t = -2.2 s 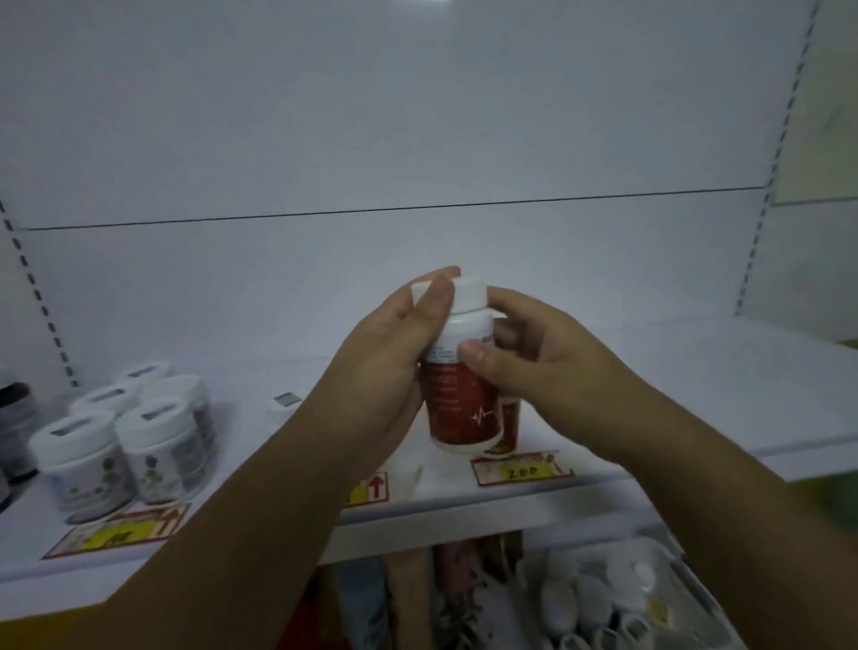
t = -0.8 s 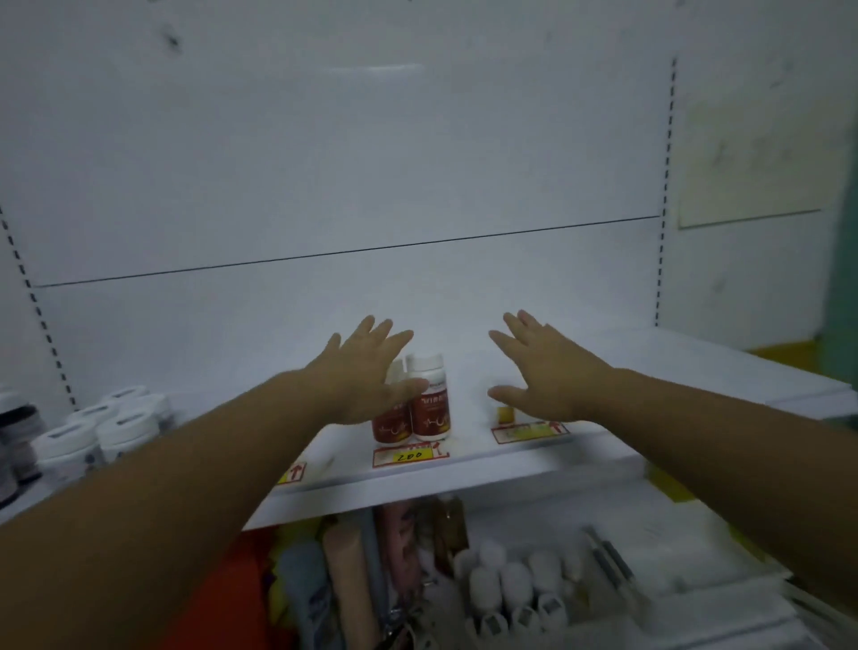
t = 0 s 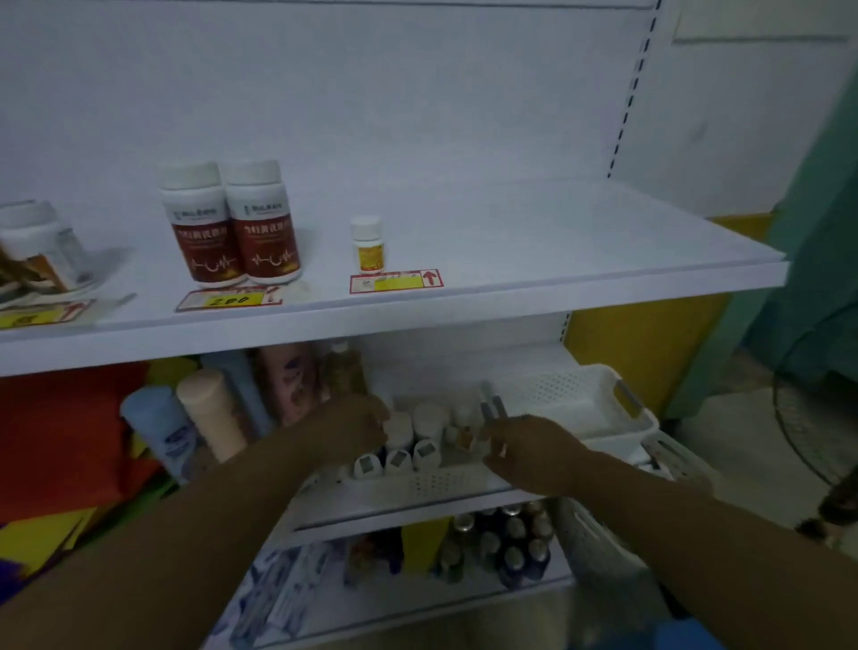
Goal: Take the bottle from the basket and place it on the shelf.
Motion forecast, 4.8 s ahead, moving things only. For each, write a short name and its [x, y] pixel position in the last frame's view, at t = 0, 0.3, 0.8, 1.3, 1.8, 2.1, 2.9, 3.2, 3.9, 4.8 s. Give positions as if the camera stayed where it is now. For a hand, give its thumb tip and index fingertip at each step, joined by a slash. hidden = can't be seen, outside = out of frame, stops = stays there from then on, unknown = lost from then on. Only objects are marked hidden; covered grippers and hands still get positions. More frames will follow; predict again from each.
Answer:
white bottle with red label: [398, 430] [400, 426] [391, 404] [281, 515] [32, 582] outside [205, 156] [201, 157] hidden hidden
white bottle with red label: [429, 422] [429, 419] [437, 397] [362, 476] [228, 505] [159, 199] [269, 167] [264, 164] hidden [284, 212]
left hand: [384, 431]/[386, 415] [402, 437]/[387, 405] [399, 403]/[382, 385] [263, 439]/[312, 447] [70, 469]/[132, 413] outside [213, 174]/[226, 169] [216, 146]/[229, 162] [262, 141]/[258, 87] [426, 413]/[432, 396]
right hand: [484, 454]/[479, 435] [429, 435]/[437, 402] [429, 392]/[433, 378] [350, 406]/[325, 440] [141, 436]/[164, 406] outside/[114, 62] [250, 143]/[251, 157] [234, 126]/[243, 161] [319, 186]/[325, 127] unknown

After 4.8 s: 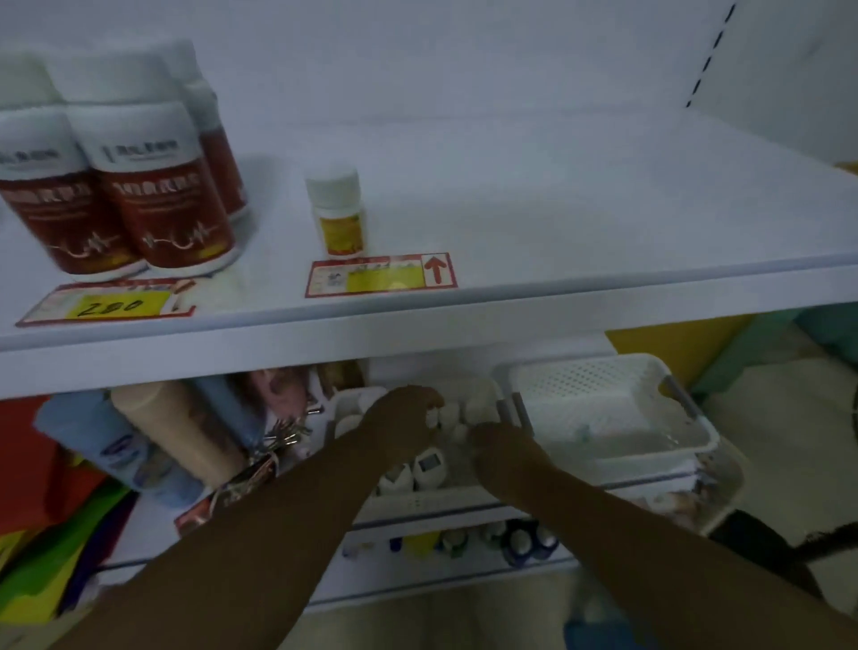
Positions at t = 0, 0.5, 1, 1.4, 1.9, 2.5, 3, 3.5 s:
small white bottle with yellow label: hidden hidden [428, 385] [308, 472] [203, 627] [263, 17] [340, 146] hidden
small white bottle with yellow label: hidden hidden hidden [382, 475] [328, 583] [396, 204] [394, 210] [396, 202]

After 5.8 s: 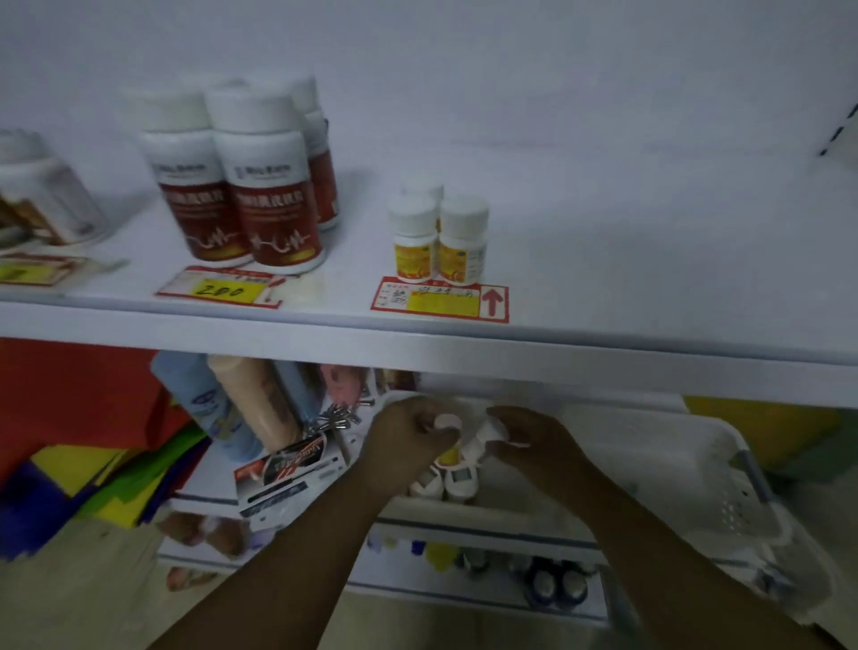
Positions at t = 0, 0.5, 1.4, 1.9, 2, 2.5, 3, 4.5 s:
small white bottle with yellow label: [448, 441] [201, 627] outside outside [425, 34] [418, 169] stops
small white bottle with yellow label: [483, 440] [349, 596] outside [517, 98] [496, 151] [464, 193] stops
left hand: [454, 431]/[452, 427] [147, 626]/[270, 514] outside/[73, 584] outside outside [425, 163]/[423, 156] [492, 96]/[445, 66] [424, 474]/[423, 461]
right hand: [485, 445]/[484, 416] [325, 565]/[321, 487] outside/[106, 511] [516, 60]/[510, 54] [481, 121]/[480, 114] [464, 184]/[448, 185] [493, 129]/[507, 105] [455, 492]/[454, 461]

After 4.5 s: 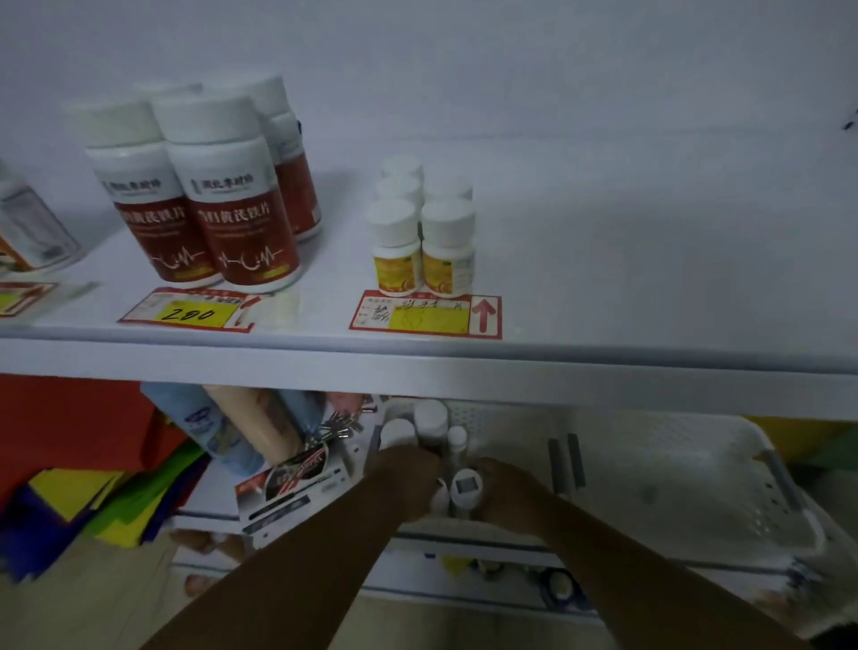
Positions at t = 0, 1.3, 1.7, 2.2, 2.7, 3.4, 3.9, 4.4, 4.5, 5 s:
white bottle with orange and green label: [437, 496] hidden outside outside outside outside stops
white bottle with orange and green label: [465, 490] outside outside outside outside [63, 173] stops
white bottle with orange and green label: [337, 574] [337, 574] [337, 574] [337, 574] [337, 574] [337, 574] [337, 574] [337, 574] [337, 574] [399, 491]
right hand: [462, 504]/[461, 471] outside outside outside outside outside outside [332, 641]/[333, 543] [421, 594]/[418, 503] [451, 474]/[460, 435]

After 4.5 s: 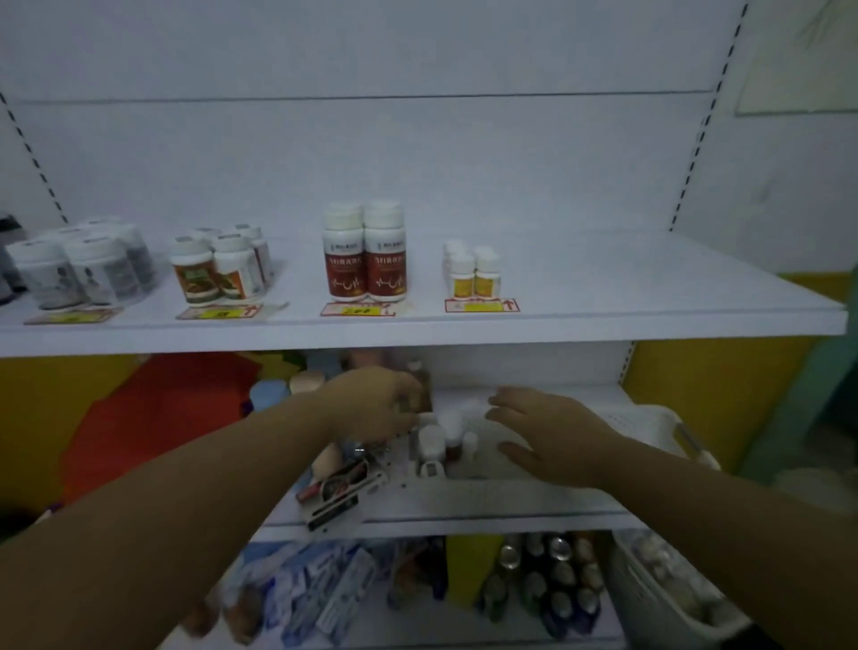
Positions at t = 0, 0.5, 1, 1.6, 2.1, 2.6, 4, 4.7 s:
white bottle with orange and green label: [432, 470] [437, 474] [439, 477] [490, 418] [599, 365] [494, 270] [271, 184] [215, 217]
small white bottle with yellow label: [469, 445] [469, 445] [469, 449] [553, 396] [633, 356] [555, 240] hidden hidden
left hand: [418, 417]/[416, 394] [443, 472]/[439, 453] [439, 467]/[435, 457] [480, 387]/[487, 378] [555, 305]/[573, 302] [469, 223]/[488, 222] [245, 150]/[283, 165] [143, 172]/[160, 167]
right hand: [496, 444]/[483, 410] [476, 452]/[477, 429] [471, 453]/[471, 451] [547, 383]/[539, 378] [630, 327]/[593, 329] [563, 210]/[537, 212] [271, 168]/[255, 156] [219, 222]/[225, 217]

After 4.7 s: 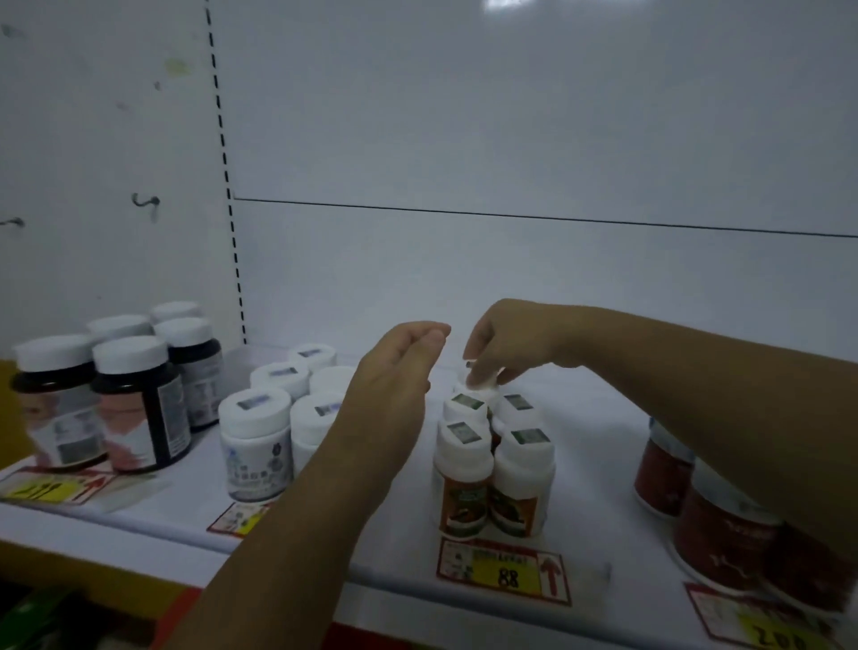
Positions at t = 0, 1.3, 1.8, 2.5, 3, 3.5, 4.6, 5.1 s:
white bottle with red label: outside outside outside outside outside hidden [645, 301] [618, 380]
white bottle with red label: outside outside outside outside outside hidden outside [727, 381]
left hand: [431, 329]/[458, 325] outside outside outside unknown
right hand: [468, 380]/[467, 369] outside outside outside outside unknown

